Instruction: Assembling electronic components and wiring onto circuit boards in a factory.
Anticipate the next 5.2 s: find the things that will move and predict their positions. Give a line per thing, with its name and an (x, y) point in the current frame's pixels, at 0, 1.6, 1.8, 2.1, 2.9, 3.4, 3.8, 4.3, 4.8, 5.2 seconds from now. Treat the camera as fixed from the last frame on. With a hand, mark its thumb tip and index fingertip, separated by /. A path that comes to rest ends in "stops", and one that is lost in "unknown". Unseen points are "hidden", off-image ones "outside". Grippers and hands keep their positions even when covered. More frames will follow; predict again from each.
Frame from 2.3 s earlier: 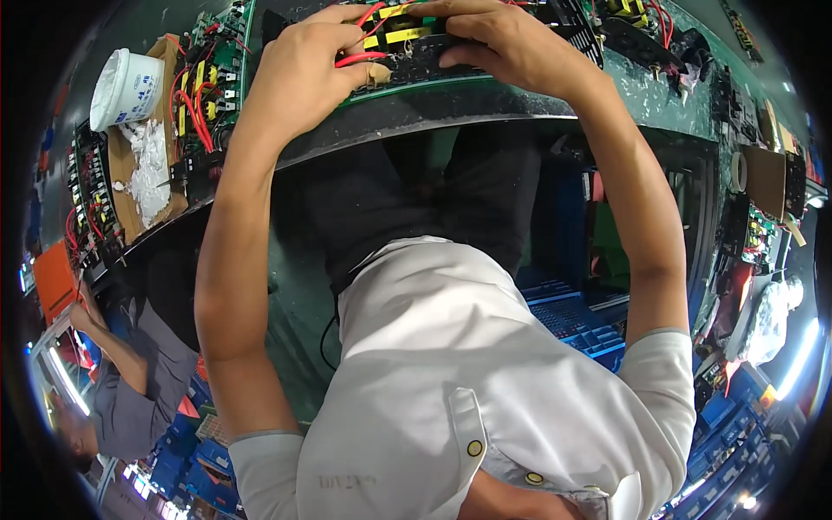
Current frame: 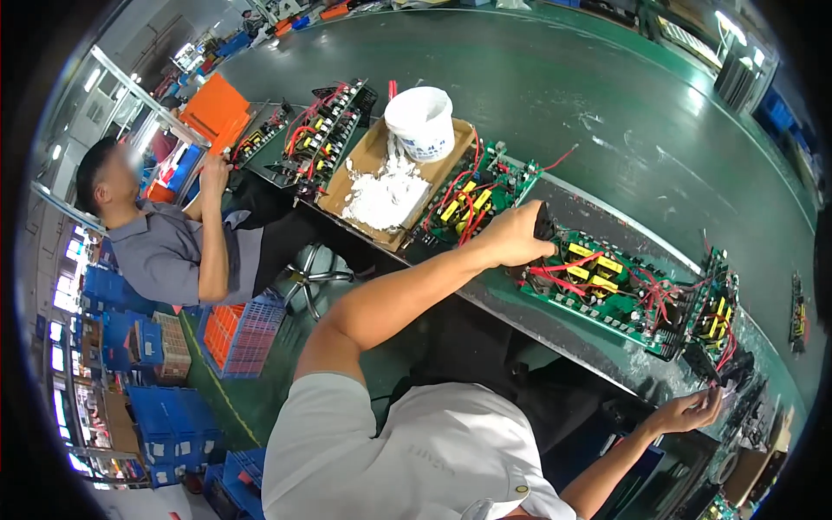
green circuit board with yellow transformers: (605, 286) (324, 132) stops
green circuit board with yellow transformers: (797, 315) (797, 315) (797, 315) (797, 315) (780, 297) (774, 269) (739, 200) (586, 270) (586, 303) (586, 303)
left hand: (548, 250)/(544, 220) (319, 59)/(318, 58) (480, 58)/(486, 60) (623, 123)/(625, 124) (653, 185)/(648, 166) (642, 180)/(637, 162) (613, 231)/(612, 224) (521, 257)/(525, 251) (478, 337)/(490, 325) (469, 383)/(472, 369)
right hand: (707, 394)/(720, 388) (662, 322)/(683, 306) (573, 235)/(592, 201) (568, 297)/(547, 277) (792, 310)/(800, 317) (782, 258)/(784, 274) (756, 241)/(747, 250) (519, 297)/(535, 280) (658, 388)/(663, 370) (752, 394)/(758, 404)

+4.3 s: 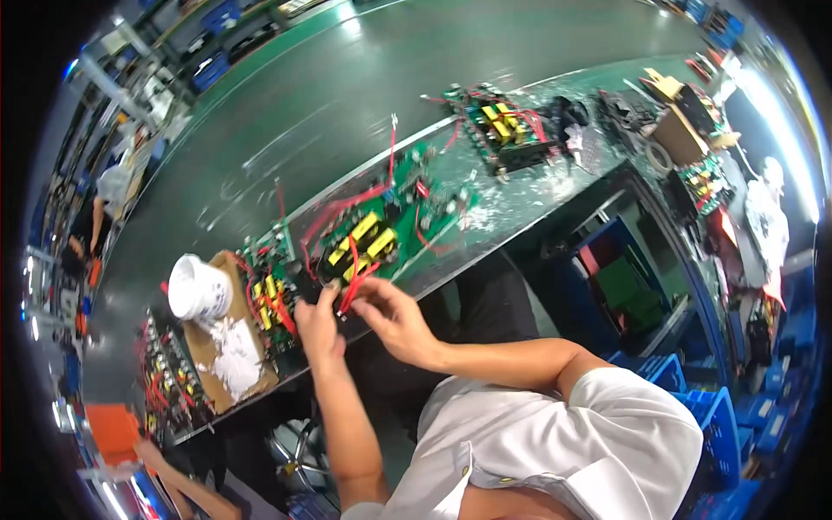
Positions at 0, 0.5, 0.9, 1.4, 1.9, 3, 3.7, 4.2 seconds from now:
green circuit board with yellow transformers: (380, 231) (424, 223) stops
black slotted end panel: (627, 114) (627, 114) (627, 114) (635, 91) (471, 176) (497, 181) (493, 175) (479, 183)
left hand: (333, 283)/(332, 276) (370, 360)/(371, 343) (436, 379)/(426, 370) (467, 365)/(467, 347) (434, 189)/(410, 163) (368, 173)/(372, 172) (398, 190)/(393, 168) (435, 176)/(435, 167)
right hand: (358, 307)/(353, 285) (520, 215)/(510, 201) (608, 113)/(621, 111) (644, 95)/(647, 97) (510, 173)/(498, 174) (503, 175)/(481, 165) (495, 171)/(479, 160) (476, 170)/(466, 165)

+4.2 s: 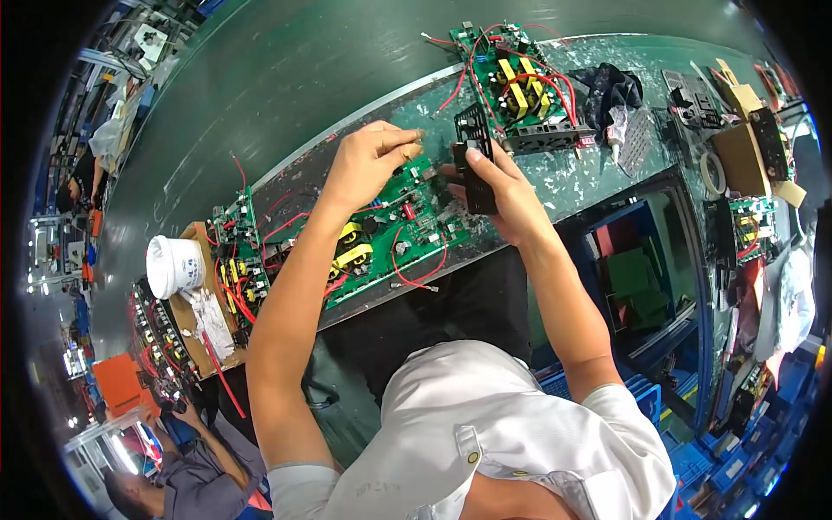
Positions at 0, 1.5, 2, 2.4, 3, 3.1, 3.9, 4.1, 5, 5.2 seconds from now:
black slotted end panel: (476, 159) (442, 143) (436, 143) (436, 141) (440, 143) (439, 143) (441, 144) (445, 149) (450, 157) (450, 157)
left hand: (415, 149)/(418, 135) (344, 215)/(340, 197) (335, 193)/(332, 184) (415, 178)/(417, 166) (419, 183)/(422, 172) (420, 184)/(423, 174) (420, 194)/(414, 180) (417, 298)/(420, 278) (450, 224)/(453, 198) (449, 227)/(453, 210)
right hand: (469, 151)/(461, 135) (428, 158)/(439, 131) (428, 157)/(432, 134) (429, 154)/(429, 137) (429, 156)/(438, 130) (432, 155)/(442, 127) (429, 157)/(440, 126) (440, 162)/(450, 130) (471, 212)/(463, 209) (470, 208)/(467, 212)

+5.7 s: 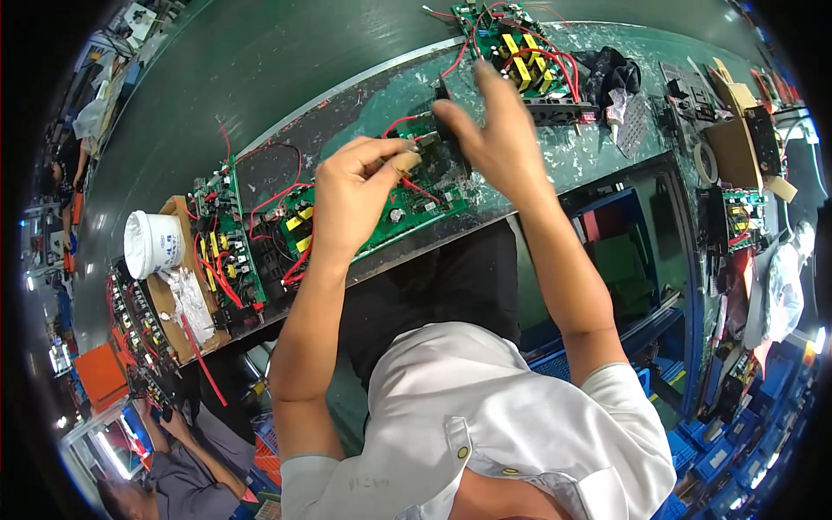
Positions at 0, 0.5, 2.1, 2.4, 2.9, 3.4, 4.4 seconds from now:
black slotted end panel: (449, 127) (439, 130) (439, 132) (438, 130) (438, 131) (457, 143) (436, 133)
left hand: (408, 162)/(409, 148) (408, 142)/(408, 129) (405, 140)/(401, 132) (396, 152)/(388, 142) (402, 145)/(398, 134) (409, 145)/(405, 134) (406, 140)/(404, 128)
right hand: (441, 106)/(470, 72) (437, 151)/(431, 114) (438, 150)/(430, 112) (437, 149)/(429, 113) (436, 152)/(430, 113) (377, 290)/(351, 261) (436, 148)/(428, 111)

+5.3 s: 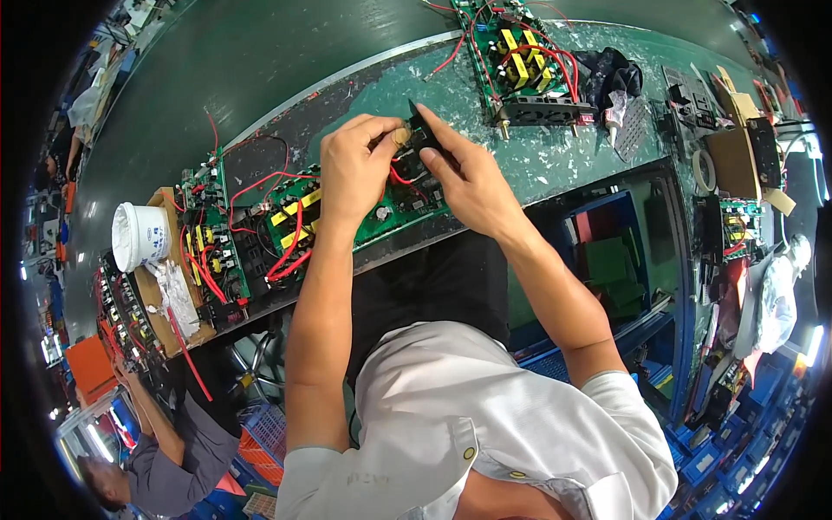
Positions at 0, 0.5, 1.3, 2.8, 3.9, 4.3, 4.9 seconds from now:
left hand: (400, 134)/(399, 124) (400, 162)/(367, 102) (405, 163)/(397, 126) (401, 137)/(408, 124) (281, 225)/(293, 216) (206, 236)/(199, 226) (216, 234)/(213, 218)
right hand: (424, 155)/(421, 111) (438, 130)/(449, 91) (419, 146)/(426, 138) (426, 156)/(422, 112) (447, 165)/(445, 134) (430, 152)/(422, 101) (441, 116)/(429, 84)

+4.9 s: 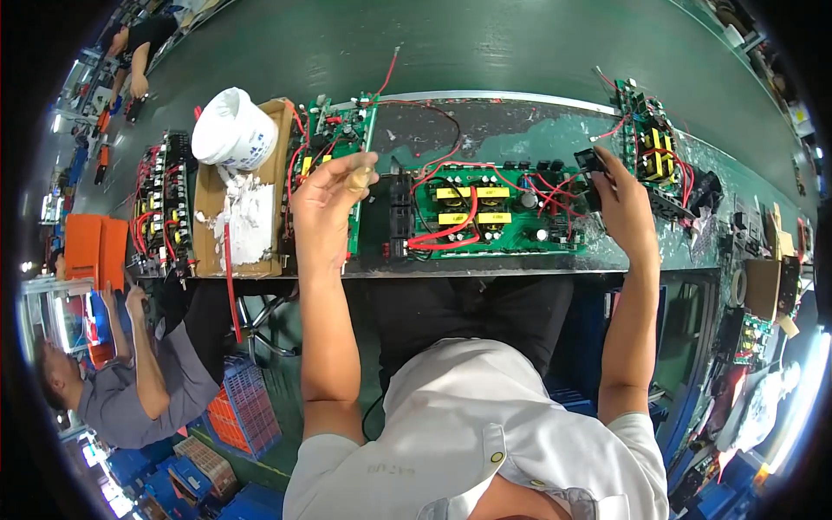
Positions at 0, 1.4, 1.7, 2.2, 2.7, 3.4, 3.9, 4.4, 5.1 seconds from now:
black slotted end panel: (591, 178) (602, 194) stops
red wire with white connectors: (387, 74) (470, 232) (542, 226) (542, 186) (556, 180) (556, 184) (540, 174) (553, 180) (541, 271)
left hand: (365, 174)/(363, 156) (469, 235)/(419, 169) (524, 254)/(533, 222) (538, 242)/(539, 216) (554, 221)/(554, 210) (550, 238)/(550, 217) (529, 213)/(518, 179) (529, 218)/(523, 184) (516, 229)/(536, 221)
right hand: (598, 176)/(597, 146) (519, 258)/(521, 258) (554, 221)/(548, 219) (553, 236)/(552, 228) (567, 232)/(565, 223) (561, 235)/(560, 238) (566, 240)/(570, 236) (562, 241)/(568, 239) (542, 277)/(542, 272)

